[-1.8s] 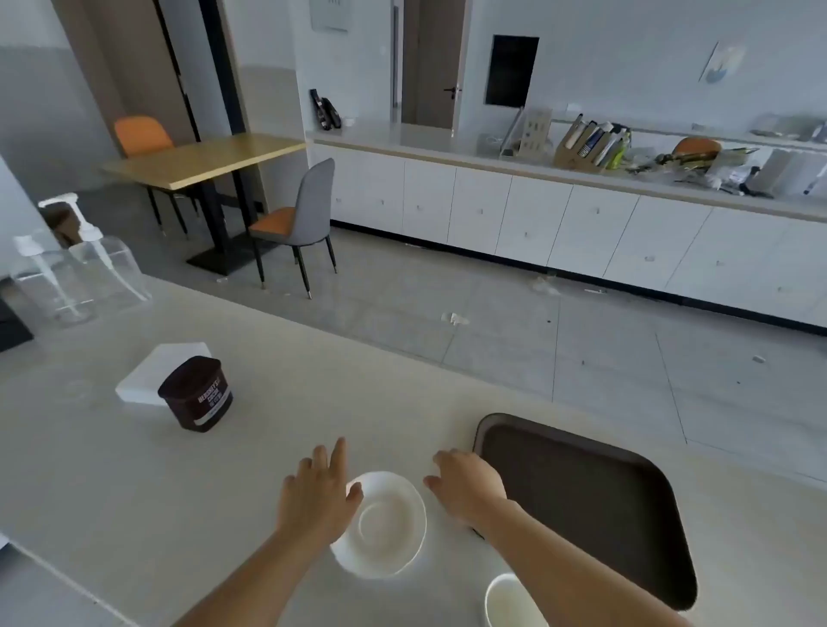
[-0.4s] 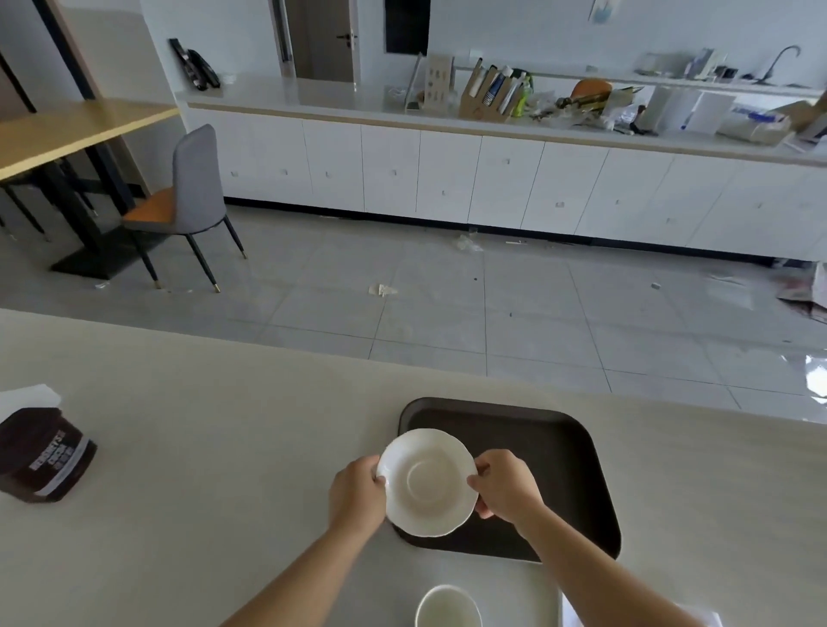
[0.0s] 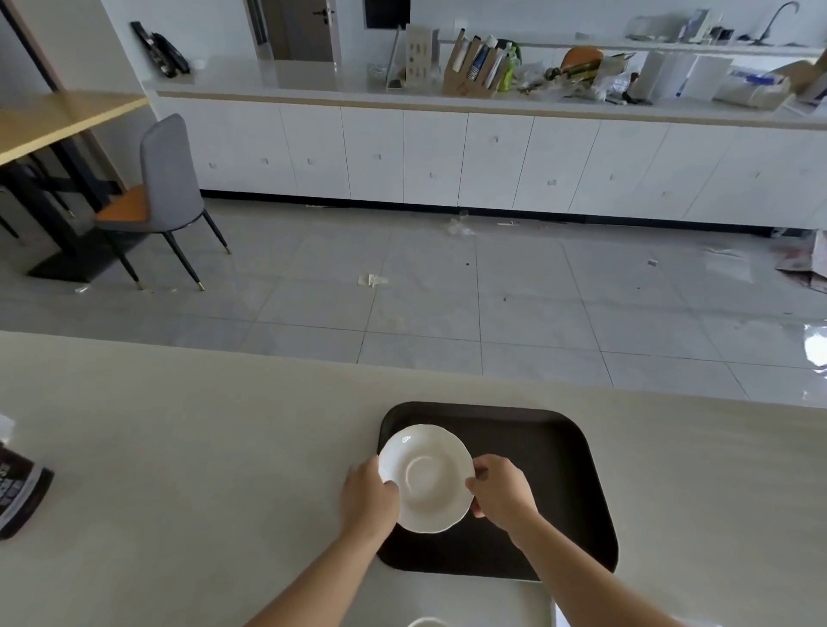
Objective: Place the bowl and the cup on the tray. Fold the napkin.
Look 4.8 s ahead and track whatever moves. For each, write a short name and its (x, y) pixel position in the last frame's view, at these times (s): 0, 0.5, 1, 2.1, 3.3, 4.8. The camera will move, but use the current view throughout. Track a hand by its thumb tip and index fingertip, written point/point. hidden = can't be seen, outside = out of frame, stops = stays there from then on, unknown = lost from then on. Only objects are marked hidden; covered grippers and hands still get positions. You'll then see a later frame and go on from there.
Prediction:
white cup with handle: (428, 622) (428, 622) (428, 622) (445, 612) (512, 497) (514, 503)
white cloth napkin: (558, 617) (558, 617) (558, 617) (558, 617) (558, 617) outside
left hand: (381, 486)/(386, 479) (385, 490)/(386, 485) (346, 575)/(337, 530) (350, 567)/(335, 524) (349, 570)/(336, 525) outside
right hand: (475, 482)/(463, 477) (469, 488)/(462, 481) (470, 568)/(470, 556) outside (498, 522)/(512, 554) outside

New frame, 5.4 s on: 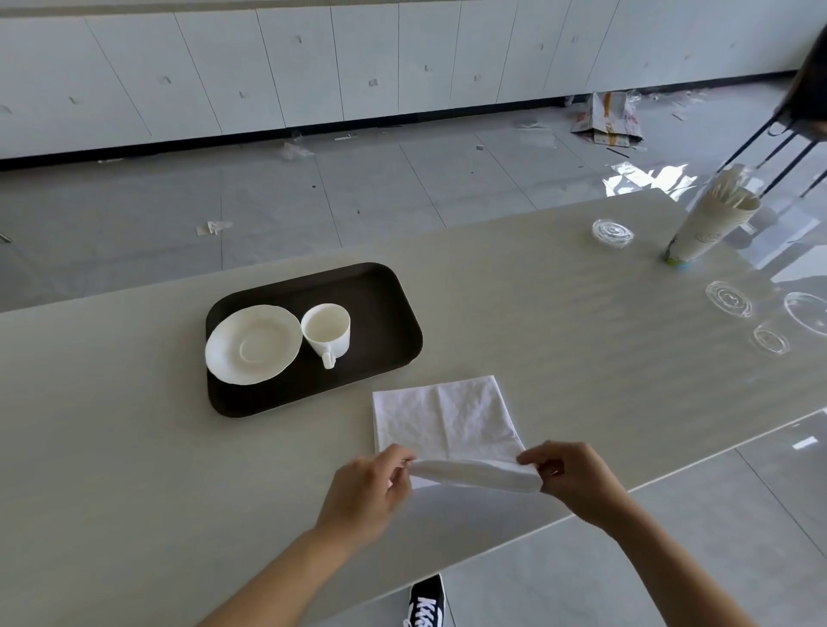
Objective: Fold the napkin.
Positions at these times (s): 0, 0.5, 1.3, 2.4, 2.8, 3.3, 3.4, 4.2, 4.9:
white cloth napkin: (450, 436) (450, 438) (451, 419) (444, 421) (441, 422) (456, 418) (455, 419) (456, 413) (501, 415)
left hand: (407, 472)/(409, 464) (430, 566)/(416, 451) (393, 393)/(389, 402) (403, 432)/(366, 414) (400, 430)/(375, 421) (397, 430)/(381, 421) (399, 427)/(378, 420) (415, 417)/(377, 407) (473, 423)/(486, 400)
right hand: (543, 484)/(519, 471) (516, 439)/(531, 458) (514, 408)/(523, 426) (445, 405)/(454, 377) (446, 421)/(447, 390) (449, 462)/(449, 420) (452, 463)/(451, 421) (460, 463)/(455, 422) (529, 420)/(526, 425)

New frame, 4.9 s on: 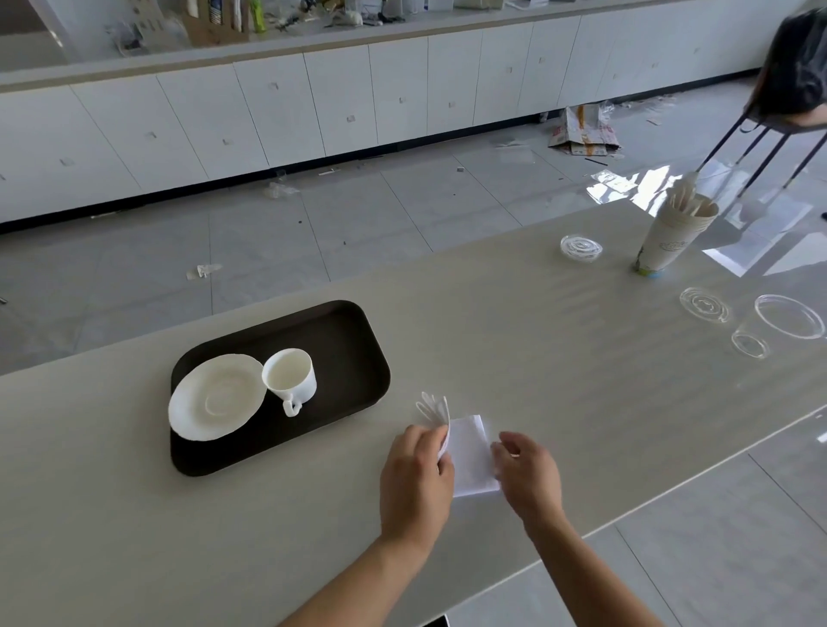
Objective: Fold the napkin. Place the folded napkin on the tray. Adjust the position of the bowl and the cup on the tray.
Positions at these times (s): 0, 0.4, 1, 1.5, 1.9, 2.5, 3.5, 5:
white cloth napkin: (465, 452) (447, 445) (443, 452) (441, 458) (441, 458) (418, 447) (355, 329) (344, 342)
left hand: (435, 465)/(446, 438) (481, 495)/(484, 475) (432, 501)/(441, 507) (417, 517)/(420, 496) (398, 522)/(411, 510) (371, 510)/(386, 503) (314, 404)/(329, 382) (246, 414)/(237, 400)
right hand: (499, 453)/(494, 460) (504, 464)/(491, 453) (473, 445)/(475, 441) (472, 468)/(480, 466) (476, 473)/(485, 477) (448, 473)/(456, 474) (387, 348)/(390, 346) (326, 379)/(326, 386)

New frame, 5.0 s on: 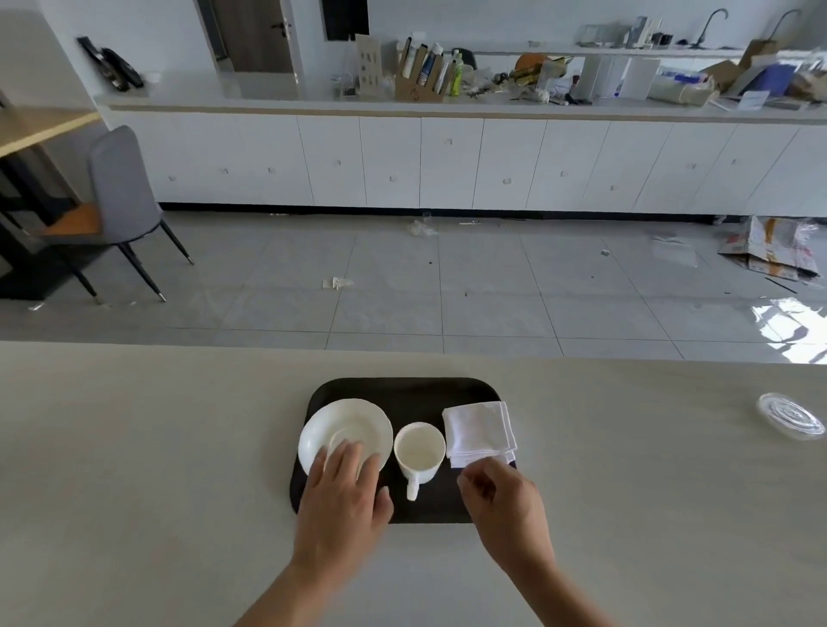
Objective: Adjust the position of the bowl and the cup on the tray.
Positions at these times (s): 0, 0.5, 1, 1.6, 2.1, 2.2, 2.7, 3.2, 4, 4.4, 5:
white shallow bowl: (345, 433) (345, 433) (343, 441) (346, 417) stops
white cup with handle: (420, 452) (420, 452) (420, 452) (420, 452) (420, 452) (420, 452) (420, 452) (420, 452) (419, 444) (418, 417) (411, 409)
left hand: (380, 489)/(374, 467) (271, 506)/(256, 475) (273, 492)/(258, 465) (273, 490)/(259, 464) (278, 490)/(259, 463) (283, 492)/(259, 463) (285, 495)/(260, 463) (283, 483)/(260, 460) stops
right hand: (467, 483)/(467, 493) (358, 491)/(353, 496) (369, 482)/(364, 473) (365, 455)/(377, 446) (357, 450)/(370, 441) (357, 449)/(372, 440) (347, 454)/(370, 442) (402, 515)/(405, 503) (413, 470)/(408, 496) (418, 437)/(414, 460) (410, 427)/(408, 448)

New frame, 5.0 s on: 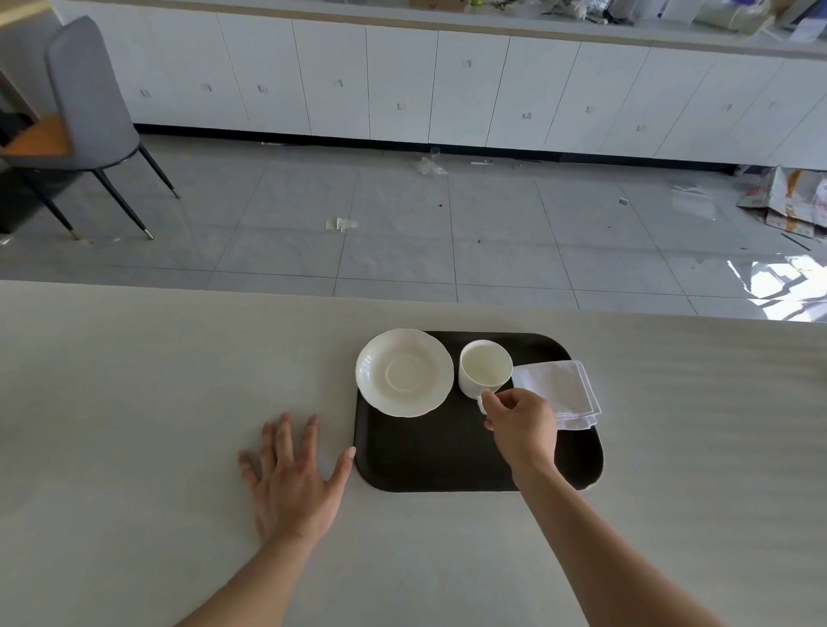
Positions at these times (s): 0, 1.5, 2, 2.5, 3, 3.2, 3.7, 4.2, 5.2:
white cloth napkin: (560, 390) (554, 395) (548, 391) (543, 385) (535, 376) (531, 376) (535, 369) (537, 368) (526, 369)
left hand: (346, 449)/(311, 423) (551, 456)/(545, 427) (545, 429)/(538, 394) (549, 449)/(542, 412) (541, 448)/(532, 404) (540, 455)/(532, 407) (550, 451)/(528, 403) (558, 454)/(538, 397) (560, 444)/(528, 393)
right hand: (486, 390)/(486, 412) (584, 391)/(592, 381) (580, 402)/(591, 409) (567, 420)/(572, 395) (562, 405)/(565, 400) (563, 404)/(566, 401) (562, 396)/(562, 391) (565, 401)/(563, 381) (549, 380)/(551, 346)

